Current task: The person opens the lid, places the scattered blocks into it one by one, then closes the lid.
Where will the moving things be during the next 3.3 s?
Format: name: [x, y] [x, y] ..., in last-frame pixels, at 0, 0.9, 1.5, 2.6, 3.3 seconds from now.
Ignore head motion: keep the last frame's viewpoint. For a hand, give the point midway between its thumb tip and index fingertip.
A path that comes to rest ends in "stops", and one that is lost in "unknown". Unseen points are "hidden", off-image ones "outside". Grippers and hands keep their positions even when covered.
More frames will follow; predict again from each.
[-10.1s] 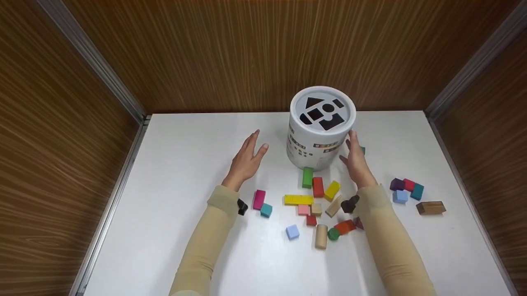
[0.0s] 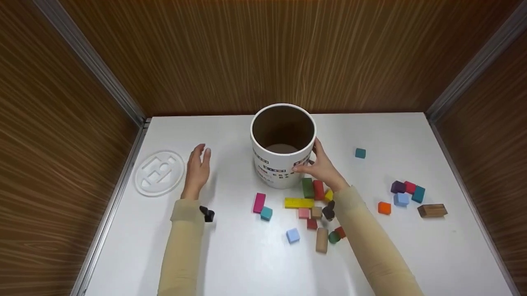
left hand: [211, 144] [266, 147] stops
right hand: [306, 148] [303, 148] [302, 147] [337, 152] [362, 165]

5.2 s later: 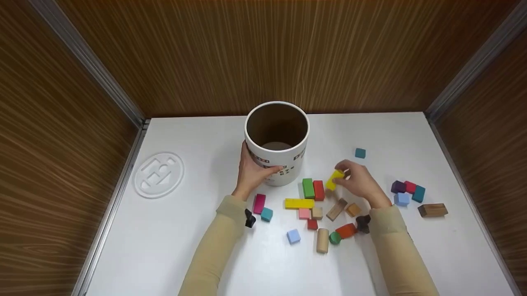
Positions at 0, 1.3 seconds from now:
short yellow rectangular block: [334, 180] [302, 125]
right hand: [338, 173] [310, 120]

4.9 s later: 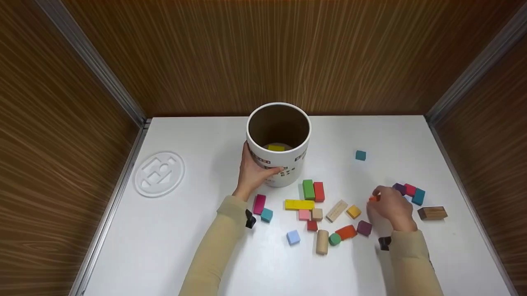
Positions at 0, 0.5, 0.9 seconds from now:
small orange cube: [374, 198] [356, 168] [333, 142]
right hand: [374, 198] [356, 165] [334, 140]

